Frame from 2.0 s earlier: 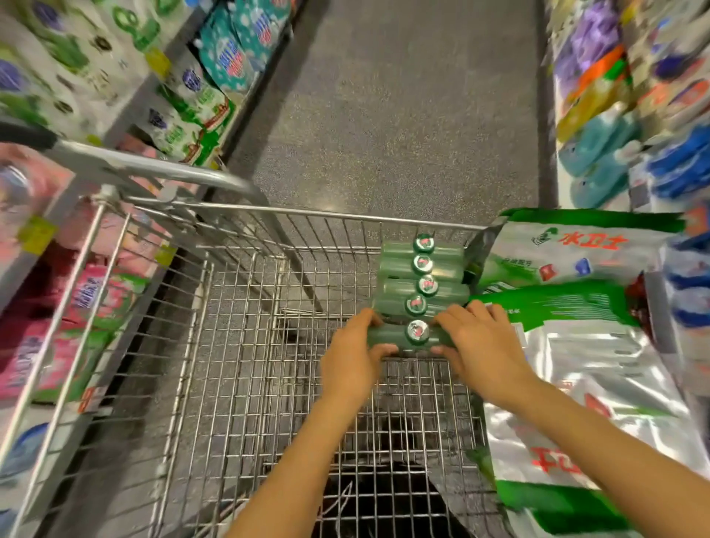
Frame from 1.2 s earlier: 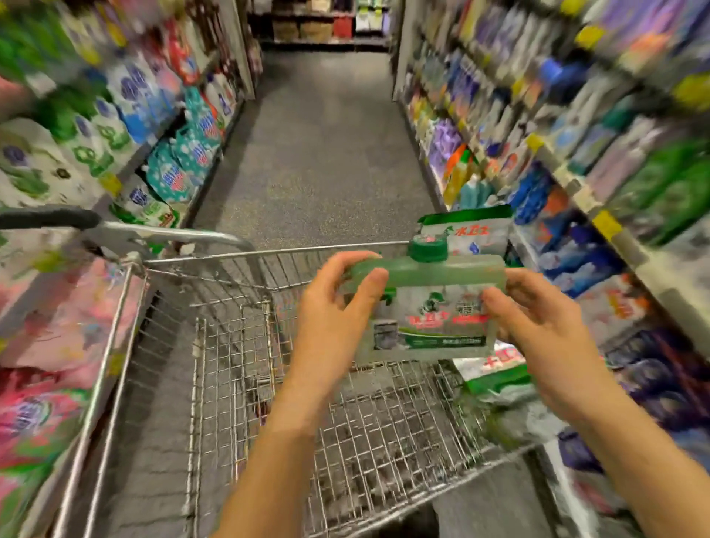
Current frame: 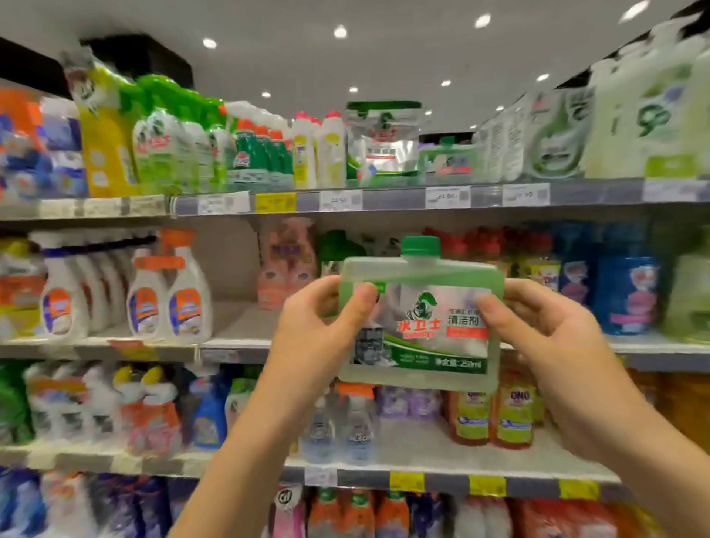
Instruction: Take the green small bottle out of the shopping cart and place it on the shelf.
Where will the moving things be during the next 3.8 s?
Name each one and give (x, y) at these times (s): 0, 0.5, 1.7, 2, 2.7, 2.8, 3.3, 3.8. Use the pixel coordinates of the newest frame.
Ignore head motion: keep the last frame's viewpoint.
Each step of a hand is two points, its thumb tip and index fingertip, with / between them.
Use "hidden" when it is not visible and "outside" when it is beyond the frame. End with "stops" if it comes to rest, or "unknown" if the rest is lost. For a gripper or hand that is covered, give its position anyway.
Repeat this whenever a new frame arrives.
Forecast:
small green flat bottle: (419, 323) (475, 203) (460, 158) (454, 164) (451, 163) (453, 164) (480, 160) hidden
left hand: (376, 284)/(385, 289) (451, 180)/(450, 171) (447, 166)/(445, 137) (440, 163)/(436, 140) (434, 164)/(431, 142) (438, 162)/(432, 143) (483, 168)/(480, 168) (384, 321)/(378, 323)
right hand: (483, 301)/(463, 289) (515, 182)/(513, 154) (460, 167)/(468, 139) (454, 171)/(454, 139) (452, 172)/(453, 142) (452, 174)/(456, 146) (486, 170)/(482, 158) (404, 319)/(396, 313)

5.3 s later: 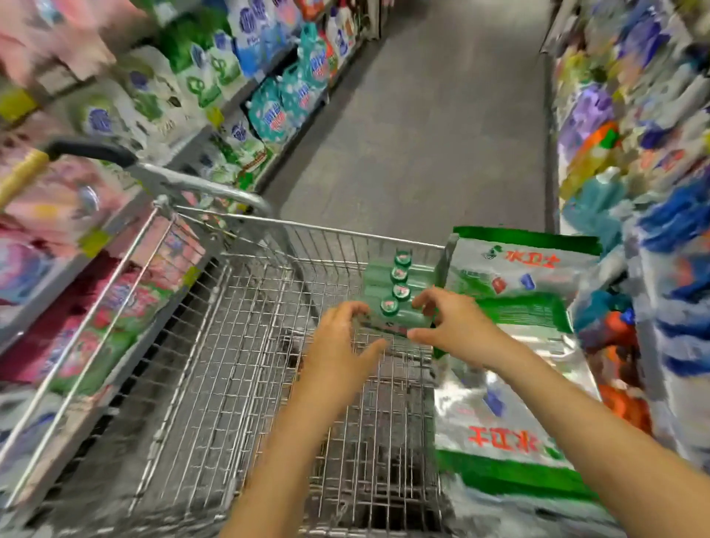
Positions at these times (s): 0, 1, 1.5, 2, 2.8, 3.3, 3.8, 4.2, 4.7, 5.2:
small green flat bottle: (393, 317) (381, 315) (380, 247) (512, 350) hidden hidden hidden hidden hidden hidden
left hand: (387, 337)/(375, 306) (358, 319)/(352, 306) (330, 224)/(331, 203) (367, 250)/(360, 219) unknown
right hand: (403, 330)/(409, 304) (397, 318)/(403, 297) (438, 244)/(437, 220) outside unknown

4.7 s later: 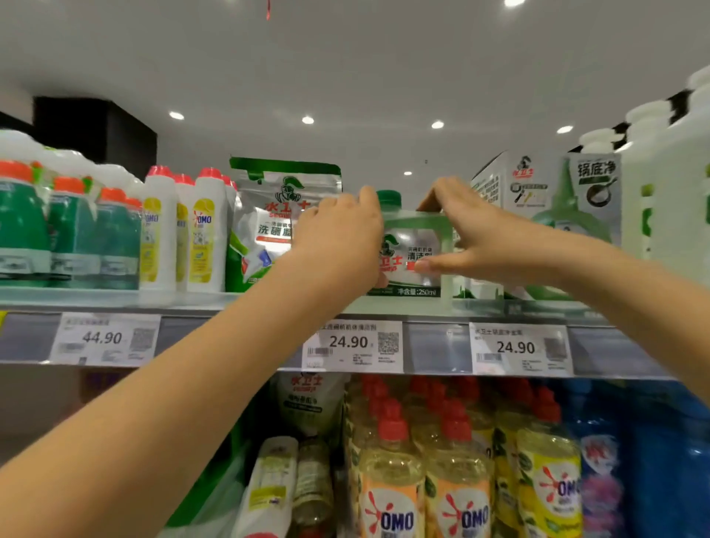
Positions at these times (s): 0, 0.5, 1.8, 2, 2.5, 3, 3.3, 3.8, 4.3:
small green flat bottle: (397, 257) (388, 259) (377, 262) stops
left hand: (377, 261)/(366, 211) (363, 255)/(360, 216) (464, 384)/(462, 371) (381, 477)/(383, 458) unknown
right hand: (404, 265)/(417, 224) (388, 266)/(396, 222) (474, 386)/(460, 368) (426, 464)/(412, 455) unknown

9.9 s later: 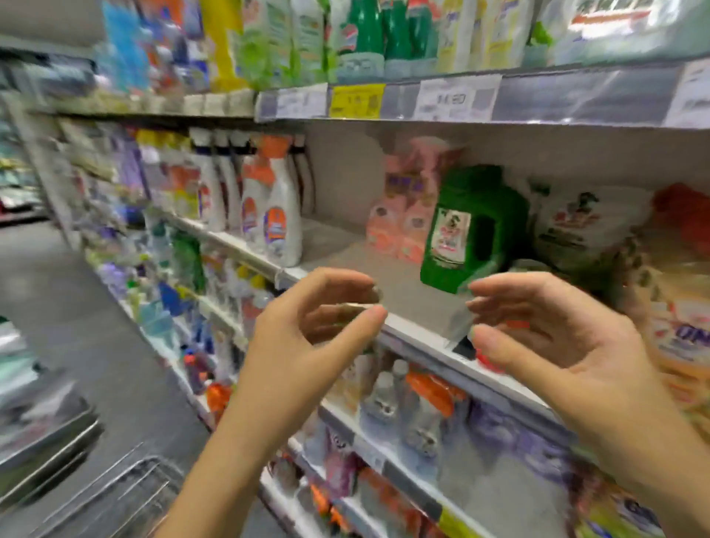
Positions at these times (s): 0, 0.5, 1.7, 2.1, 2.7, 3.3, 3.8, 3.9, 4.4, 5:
left hand: (384, 318)/(382, 297) outside outside outside outside outside outside outside (101, 415)/(193, 375) outside
right hand: (459, 352)/(468, 295) outside outside outside outside outside outside outside outside/(271, 460) unknown

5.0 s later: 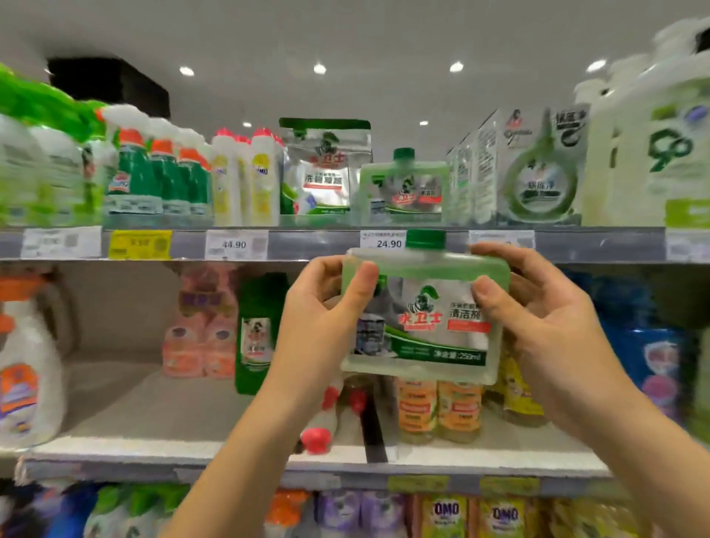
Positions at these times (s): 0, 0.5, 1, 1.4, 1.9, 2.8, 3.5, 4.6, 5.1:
small green flat bottle: (423, 316) (419, 161) (417, 191) (417, 190) (414, 192) hidden hidden hidden hidden
left hand: (375, 269)/(373, 267) (387, 120)/(384, 105) (429, 183)/(396, 157) (424, 211)/(393, 164) (413, 201)/(385, 142) (364, 414)/(355, 403) unknown
right hand: (481, 283)/(471, 247) (463, 121)/(456, 107) (429, 168)/(430, 153) (413, 200)/(416, 157) (413, 196)/(419, 148) (374, 427)/(364, 398) unknown

